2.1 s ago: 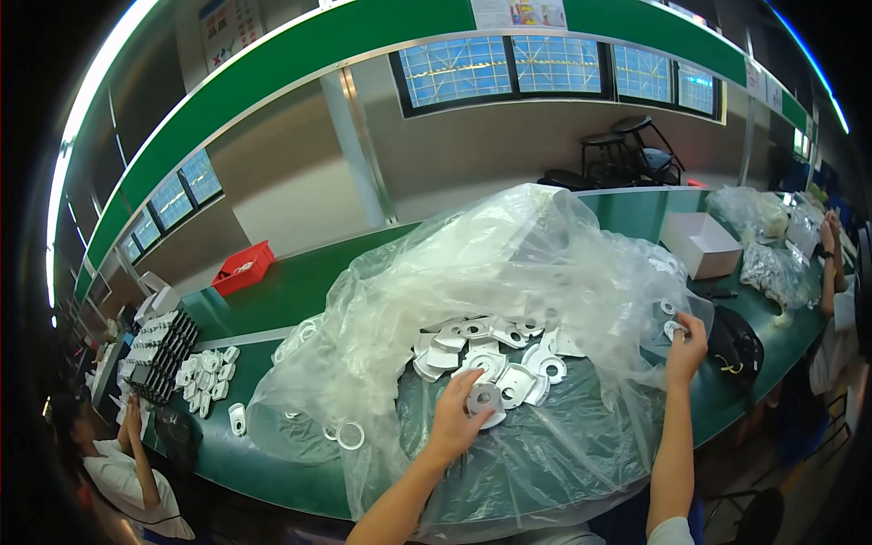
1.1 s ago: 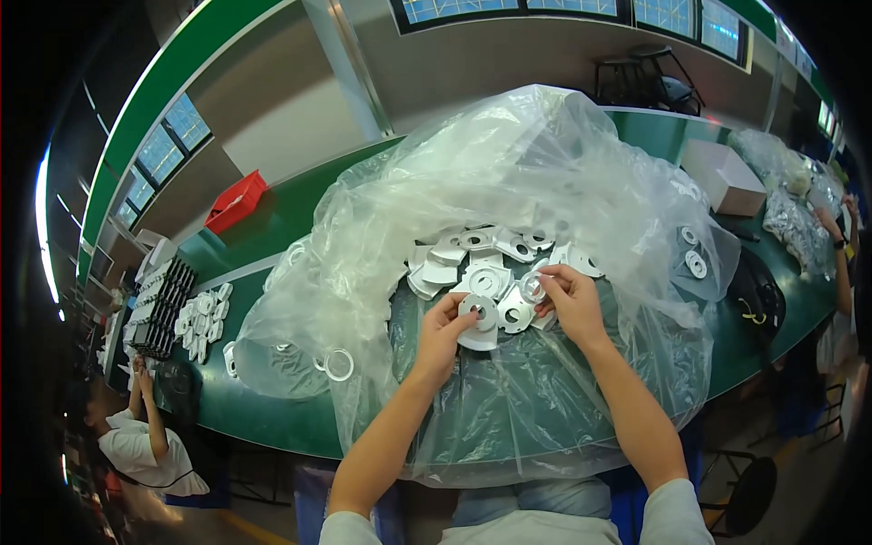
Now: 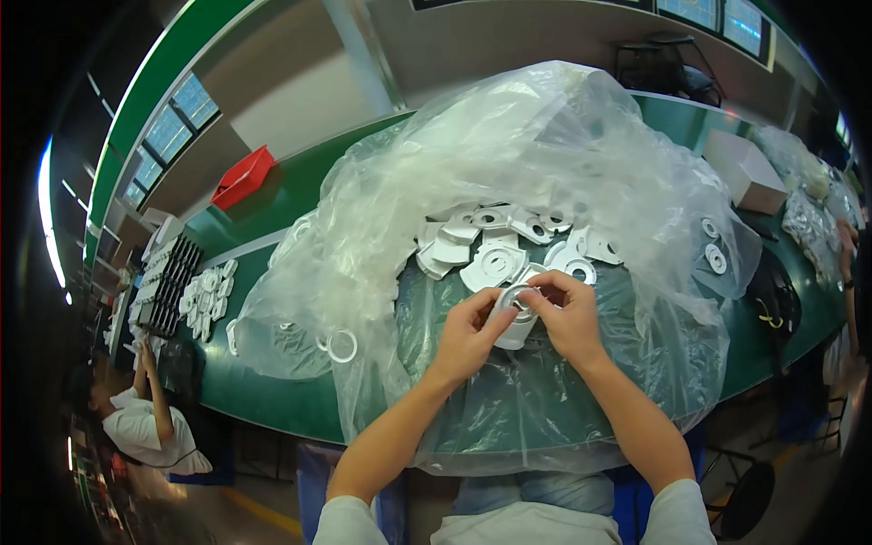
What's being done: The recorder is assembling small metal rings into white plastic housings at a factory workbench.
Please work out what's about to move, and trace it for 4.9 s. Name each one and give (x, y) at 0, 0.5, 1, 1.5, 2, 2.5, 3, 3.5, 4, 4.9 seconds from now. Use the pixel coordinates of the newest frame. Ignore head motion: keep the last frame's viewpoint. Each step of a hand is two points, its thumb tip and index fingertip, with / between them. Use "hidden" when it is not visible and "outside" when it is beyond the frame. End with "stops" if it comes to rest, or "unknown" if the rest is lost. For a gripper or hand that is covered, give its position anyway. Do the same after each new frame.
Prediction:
round white insert disc: (520, 301) (510, 301) (503, 310) (513, 293) (510, 297) (515, 296) (514, 292) hidden hidden hidden
thin ring: (342, 346) (342, 346) (328, 315) (287, 279) (462, 261) (496, 283) (512, 293) (514, 295) (512, 300) (519, 305)
left hand: (505, 303)/(512, 299) (385, 342)/(375, 331) (333, 323)/(328, 312) (294, 270)/(288, 267) (454, 271)/(459, 264) (473, 281)/(479, 278) (486, 290)/(496, 295) (492, 293)/(493, 292) (492, 293)/(495, 284) (502, 303)/(506, 288)
right hand: (524, 295)/(524, 290) (522, 300)/(505, 303) (513, 306)/(495, 311) (527, 290)/(508, 294) (524, 293)/(505, 296) (538, 279)/(507, 289) (539, 278)/(509, 292) (516, 311)/(507, 293) (516, 317)/(505, 294) (530, 290)/(515, 306)

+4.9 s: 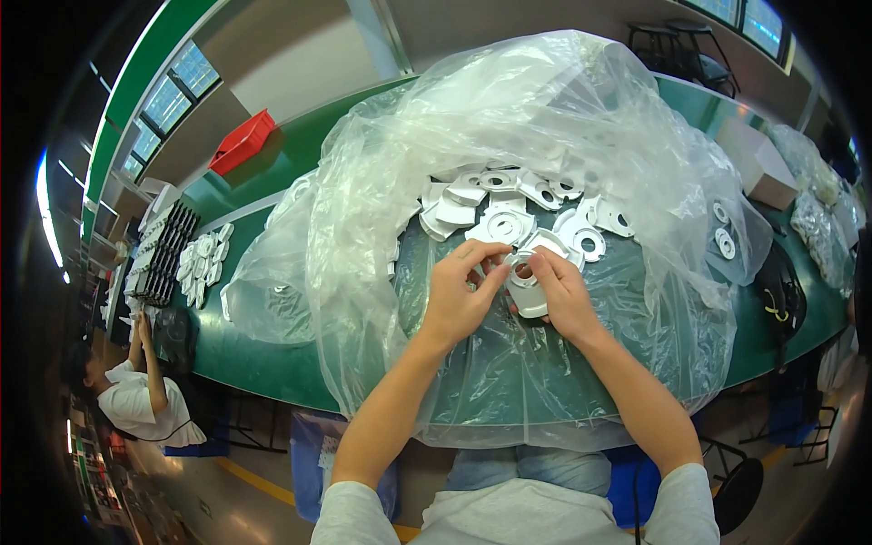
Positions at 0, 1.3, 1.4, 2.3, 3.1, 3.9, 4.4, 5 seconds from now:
white plastic housing: (526, 285) (520, 307) (521, 307) (522, 286) (542, 273) (534, 304) (531, 297) (519, 278)
thin ring: (523, 270) (513, 295) (513, 296) hidden hidden hidden hidden (516, 265)
left hand: (505, 268)/(509, 252) (502, 281)/(507, 269) (499, 284)/(505, 270) (506, 280)/(510, 268) (509, 282)/(511, 270) (515, 325)/(516, 313) (503, 292)/(499, 279) (513, 290)/(517, 262)
right hand: (534, 256)/(518, 272) (522, 269)/(514, 293) (522, 271)/(513, 295) (531, 268)/(524, 272) (540, 277)/(540, 265) (536, 328)/(541, 322) (531, 295)/(520, 290) (526, 287)/(517, 261)

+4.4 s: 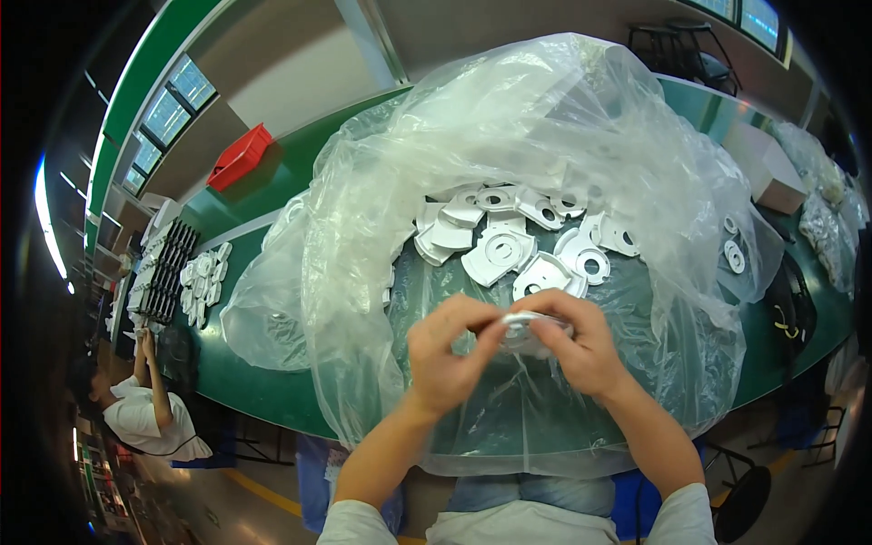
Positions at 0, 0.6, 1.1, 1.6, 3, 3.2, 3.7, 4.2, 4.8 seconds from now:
white plastic housing: (531, 331) (520, 305) (520, 309) (523, 320) hidden hidden hidden hidden (237, 315)
white plastic housing: (542, 277) (542, 277) (542, 277) (542, 277) (542, 277) (547, 291) (518, 291) (527, 309) (532, 309)
round white insert disc: (734, 256) (734, 256) (734, 256) (734, 256) (734, 256) (734, 256) (748, 250) (522, 292) (532, 286)
left hand: (501, 325)/(497, 313) (514, 319)/(518, 288) (502, 316)/(509, 289) (505, 320)/(506, 311) (459, 304)/(462, 288) (533, 308)/(527, 285) (486, 267)/(490, 262) (500, 270)/(522, 267) (527, 281)/(542, 265)
right hand: (531, 329)/(520, 322) (527, 316)/(517, 288) (534, 314)/(529, 305) (530, 322)/(536, 317) (534, 336)/(534, 331) (700, 277)/(693, 278) (750, 249)/(751, 250) (532, 283)/(526, 267) (542, 289)/(528, 266)

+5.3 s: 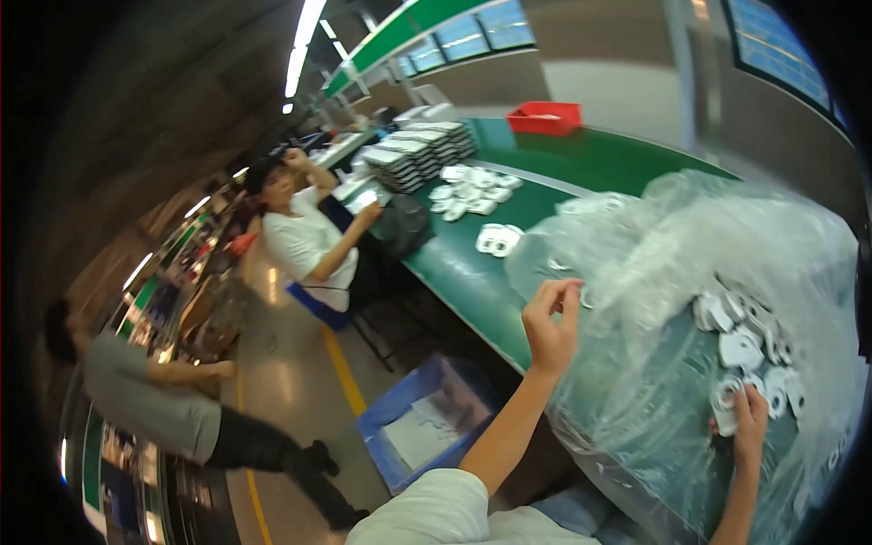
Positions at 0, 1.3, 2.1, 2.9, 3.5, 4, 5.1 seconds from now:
white plastic housing: (728, 405) (727, 392) (722, 392) (726, 388) (725, 385) (729, 394) (729, 392)
round white insert disc: (729, 394) (727, 381) (718, 381) (722, 375) hidden hidden hidden
thin ring: (587, 296) (654, 329) (702, 322) (720, 372) (719, 374) (732, 380) (732, 376)
left hand: (581, 291)/(587, 288) (651, 342)/(653, 344) (698, 328)/(705, 320) (712, 355)/(714, 351) (711, 366)/(713, 359) (720, 374)/(726, 358) (722, 367)/(721, 365)
right hand: (737, 390)/(728, 392) (734, 379)/(730, 374) (731, 381)/(715, 381) (717, 405)/(720, 373) (715, 393)/(718, 371) (729, 396)/(739, 372) (731, 391)/(742, 368)

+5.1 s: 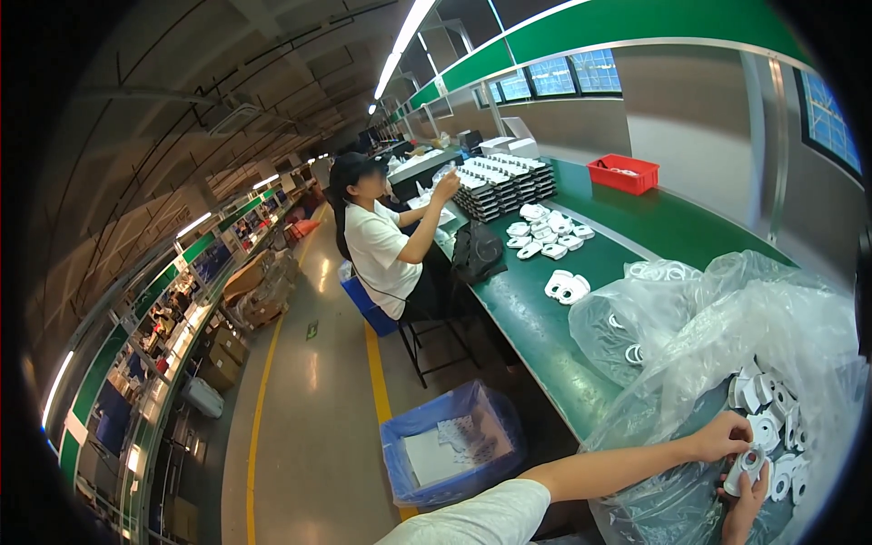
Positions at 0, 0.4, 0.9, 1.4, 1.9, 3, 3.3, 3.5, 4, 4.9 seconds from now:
white plastic housing: (744, 471) (739, 475) (710, 453) (711, 463) (721, 458) (718, 455) (717, 454) (714, 454) (712, 453) (741, 474)
thin ring: (751, 458) (745, 461) (731, 457) (716, 453) (728, 445) (725, 444) (724, 444) (722, 443) (731, 449) (746, 458)
left hand: (744, 447)/(744, 445) (739, 453)/(742, 448) (717, 444)/(724, 439) (713, 442)/(725, 433) (712, 442)/(736, 423) (723, 426)/(730, 420) (722, 426)/(730, 420) (721, 425)/(728, 419) (714, 439)/(728, 428) (732, 474)/(757, 450)
right hand: (746, 472)/(761, 452) (758, 466)/(758, 453) (721, 449)/(711, 445) (732, 451)/(718, 460) (736, 450)/(729, 452) (724, 455)/(731, 443) (721, 455)/(728, 442) (720, 455)/(727, 442) (707, 460)/(716, 446) (762, 469)/(759, 461)

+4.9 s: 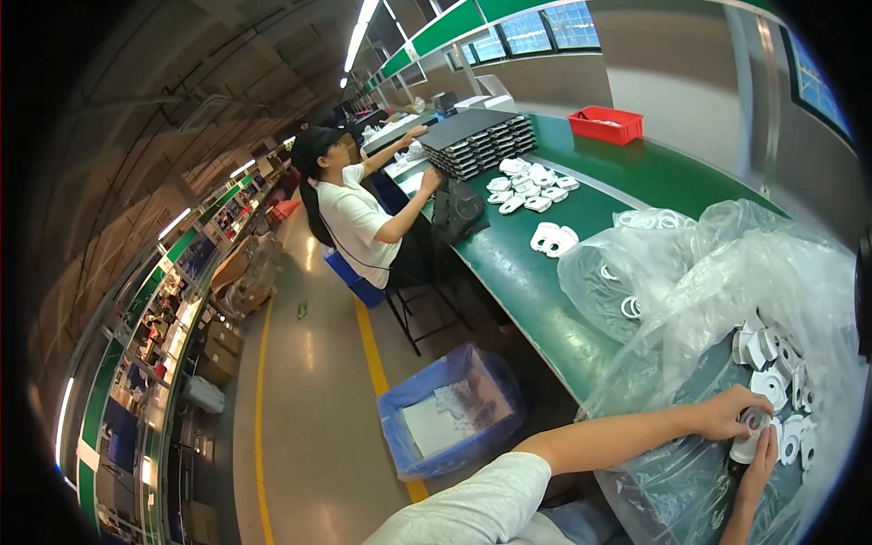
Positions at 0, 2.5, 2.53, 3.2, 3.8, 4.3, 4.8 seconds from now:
white plastic housing: (561, 243) (557, 210) (565, 211) hidden hidden (545, 218) (545, 218)
white plastic housing: (749, 436) (545, 209) (552, 207) hidden hidden (536, 215) (536, 215)
white plastic housing: (768, 390) (768, 390) (768, 390) (768, 390) (766, 386) (733, 414) (742, 423)
white plastic housing: (544, 237) (534, 211) (534, 211) hidden hidden (526, 218) (526, 218)
left hand: (740, 437)/(765, 412) (560, 220)/(552, 196) (562, 220)/(552, 197) (607, 199)/(589, 217) (751, 399)/(763, 362) (744, 408)/(745, 396) (754, 395)/(753, 407)
right hand: (770, 432)/(766, 423) (749, 450)/(743, 452) (748, 449)/(742, 454) (778, 469)/(780, 458) unknown

